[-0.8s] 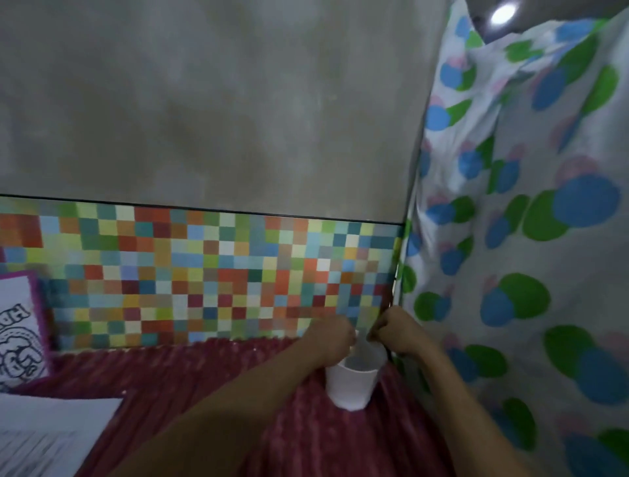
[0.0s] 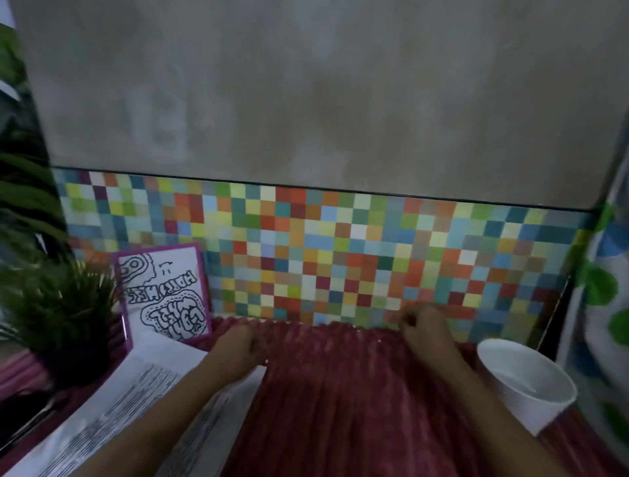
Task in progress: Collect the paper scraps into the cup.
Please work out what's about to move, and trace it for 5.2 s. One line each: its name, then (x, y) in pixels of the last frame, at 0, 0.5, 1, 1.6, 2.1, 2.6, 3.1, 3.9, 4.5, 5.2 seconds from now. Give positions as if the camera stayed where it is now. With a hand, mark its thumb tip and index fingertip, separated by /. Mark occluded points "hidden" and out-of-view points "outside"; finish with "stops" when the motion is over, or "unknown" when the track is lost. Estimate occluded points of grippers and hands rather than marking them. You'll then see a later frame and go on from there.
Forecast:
tiny white paper scrap: (378, 341) (365, 334) (353, 328) (408, 291) hidden hidden hidden hidden hidden hidden
tiny white paper scrap: (266, 362) (259, 351) (252, 341) (382, 348) (513, 356) hidden hidden hidden hidden hidden
left hand: (270, 351)/(263, 358) (273, 361)/(268, 372) (264, 348)/(255, 358) (319, 320)/(311, 329) (504, 347)/(517, 339) (493, 347)/(508, 337) (512, 356)/(512, 308) (360, 312)/(368, 308) (351, 323)/(351, 326) (336, 300)/(336, 309)
right hand: (404, 325)/(397, 327) (383, 341)/(377, 347) (354, 330)/(353, 338) (421, 285)/(420, 292) (542, 360)/(532, 358) (520, 350)/(516, 349) (542, 345)/(524, 340) (409, 324)/(403, 321) (365, 336)/(362, 346) (376, 333)/(369, 337)

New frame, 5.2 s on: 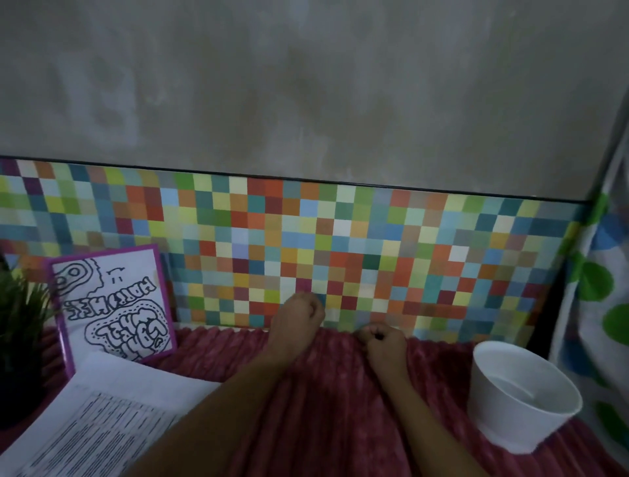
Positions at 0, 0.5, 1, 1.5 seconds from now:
right hand: (363, 338)/(356, 343) (532, 330)/(535, 343) (519, 366)/(533, 373) (517, 362)/(522, 359)

